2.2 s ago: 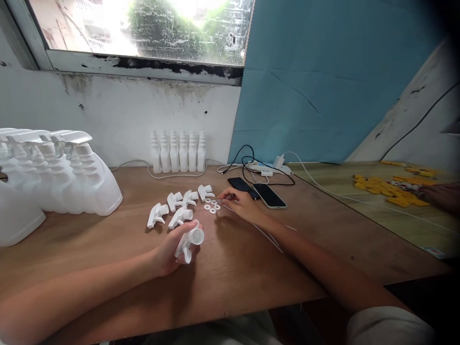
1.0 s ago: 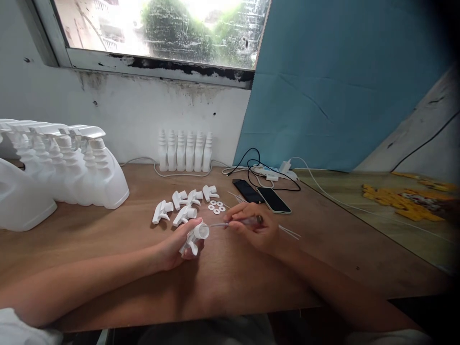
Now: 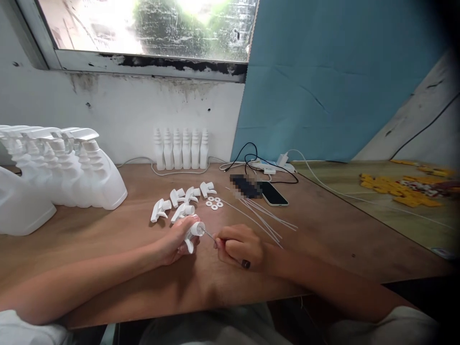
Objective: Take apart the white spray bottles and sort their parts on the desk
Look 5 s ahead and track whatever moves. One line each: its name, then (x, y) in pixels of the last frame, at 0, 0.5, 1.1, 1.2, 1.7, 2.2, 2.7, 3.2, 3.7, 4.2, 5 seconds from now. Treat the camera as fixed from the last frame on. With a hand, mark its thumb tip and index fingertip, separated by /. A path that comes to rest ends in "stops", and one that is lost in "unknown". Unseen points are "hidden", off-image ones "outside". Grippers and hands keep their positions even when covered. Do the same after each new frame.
small clear-handled screwdriver: (229, 250) (233, 241) (232, 222) (232, 222) (233, 220) (231, 230) (225, 218) (224, 213) (224, 215) (226, 200) (236, 194)
white ring gasket: hidden hidden hidden hidden hidden hidden hidden (194, 224) (196, 222) (209, 202) (217, 201)
right hand: (221, 244)/(233, 258) (221, 238)/(239, 250) (228, 213)/(226, 222) (227, 211)/(226, 221) (229, 208)/(229, 218) (224, 227)/(231, 231) (226, 208)/(223, 216) (225, 203)/(223, 211) (223, 204)/(221, 213) (230, 191)/(231, 195) (230, 187)/(233, 193)

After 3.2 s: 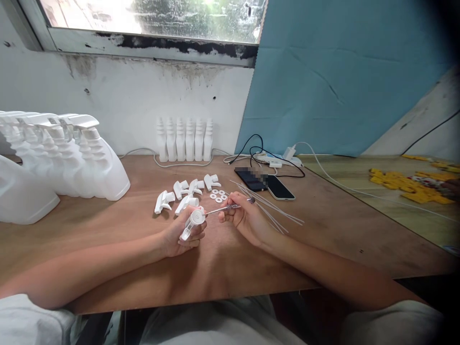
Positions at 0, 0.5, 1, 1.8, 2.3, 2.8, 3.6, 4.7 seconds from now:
small clear-handled screwdriver: (231, 206) (231, 208) (232, 192) (242, 187) (240, 189) (241, 187) (245, 187) (246, 187)
white ring gasket: (199, 217) (202, 215) (214, 194) (222, 193) (222, 193) (222, 193) (230, 198) (226, 200)
right hand: (233, 195)/(230, 204) (230, 197)/(228, 205) (237, 183)/(238, 188) (236, 180)/(238, 185) (233, 182)/(234, 188) (233, 181)/(235, 188) (237, 179)/(241, 188) (238, 180)/(241, 188)

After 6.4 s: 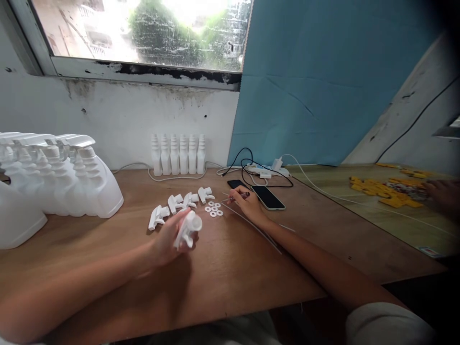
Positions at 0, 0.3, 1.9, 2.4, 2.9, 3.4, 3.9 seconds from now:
white trigger sprayer head: (188, 228) (162, 184) (158, 199) stops
small clear-handled screwdriver: (239, 196) (242, 195) (235, 216) stops
white spray bottle body: (17, 216) (17, 216) hidden hidden (138, 217) (203, 194) (214, 204)
white trigger sprayer head: hidden hidden hidden hidden (121, 135) (222, 115) (228, 106)
left hand: (190, 208)/(195, 222) (165, 178)/(165, 177) unknown
right hand: (232, 190)/(232, 197) (234, 188)/(235, 196) (240, 211)/(233, 215) (236, 208)/(229, 213) (199, 193)/(187, 184) (226, 133)/(221, 133) (236, 127)/(215, 134)

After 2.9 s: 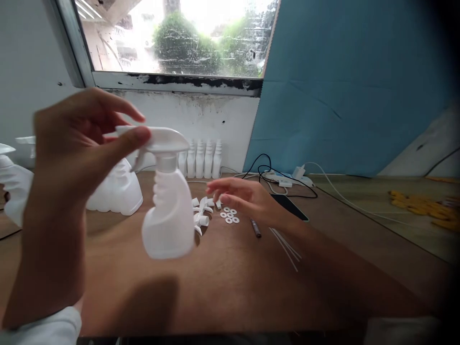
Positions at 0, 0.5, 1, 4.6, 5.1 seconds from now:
white spray bottle body: (169, 218) (255, 203) (264, 213) (160, 161) (160, 161)
white trigger sprayer head: (160, 143) (250, 124) (258, 115) hidden hidden
left hand: (166, 143)/(153, 121) (234, 176)/(226, 153) (253, 198)/(237, 192) (162, 180)/(157, 177) (163, 180)/(159, 177)
right hand: (221, 199)/(209, 189) (254, 141)/(247, 141) (266, 136)/(240, 141) unknown

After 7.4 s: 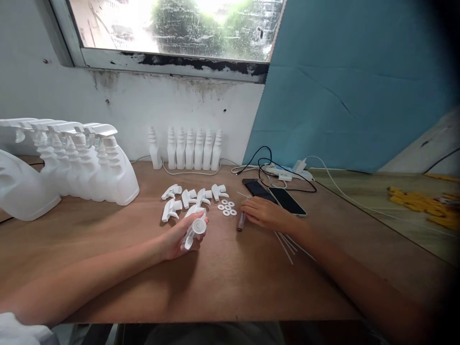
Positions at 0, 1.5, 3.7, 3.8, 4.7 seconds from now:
small clear-handled screwdriver: (242, 218) (244, 237) hidden hidden (248, 246)
white trigger sprayer head: (195, 231) (201, 240) stops
left hand: (204, 211)/(205, 224) (212, 224)/(206, 232) (210, 217)/(208, 230) (209, 216)/(207, 229) (212, 221)/(207, 231)
right hand: (247, 214)/(242, 216) (225, 234)/(235, 248) unknown

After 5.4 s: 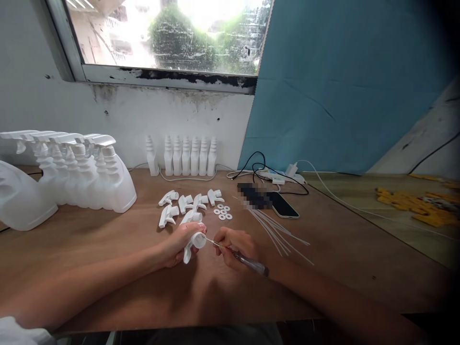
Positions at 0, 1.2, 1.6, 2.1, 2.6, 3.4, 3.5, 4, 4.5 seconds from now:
small clear-handled screwdriver: (241, 258) (232, 236) (233, 237) (241, 206) (251, 206) (252, 206) (252, 208) (250, 207) (240, 208)
white trigger sprayer head: (195, 243) (194, 244) (195, 243) (197, 246) (200, 250) (209, 251) (210, 254) stops
white ring gasket: hidden (199, 241) (200, 240) (226, 206) (229, 212) (232, 211) (231, 212) (230, 212) (227, 211)
left hand: (207, 225)/(203, 236) (206, 226)/(202, 236) (208, 225)/(203, 237) (209, 227)/(205, 238) (209, 226)/(208, 240) (214, 250)/(217, 237) (215, 253)/(216, 239) (216, 256)/(216, 244) (215, 258)/(216, 243)
right hand: (222, 249)/(226, 253) (218, 232)/(224, 238) (219, 234)/(226, 238) (242, 205)/(243, 207) (243, 204)/(249, 207) (241, 208)/(244, 211) (240, 209)/(243, 212) (236, 206)/(239, 209) (227, 207)/(229, 209)

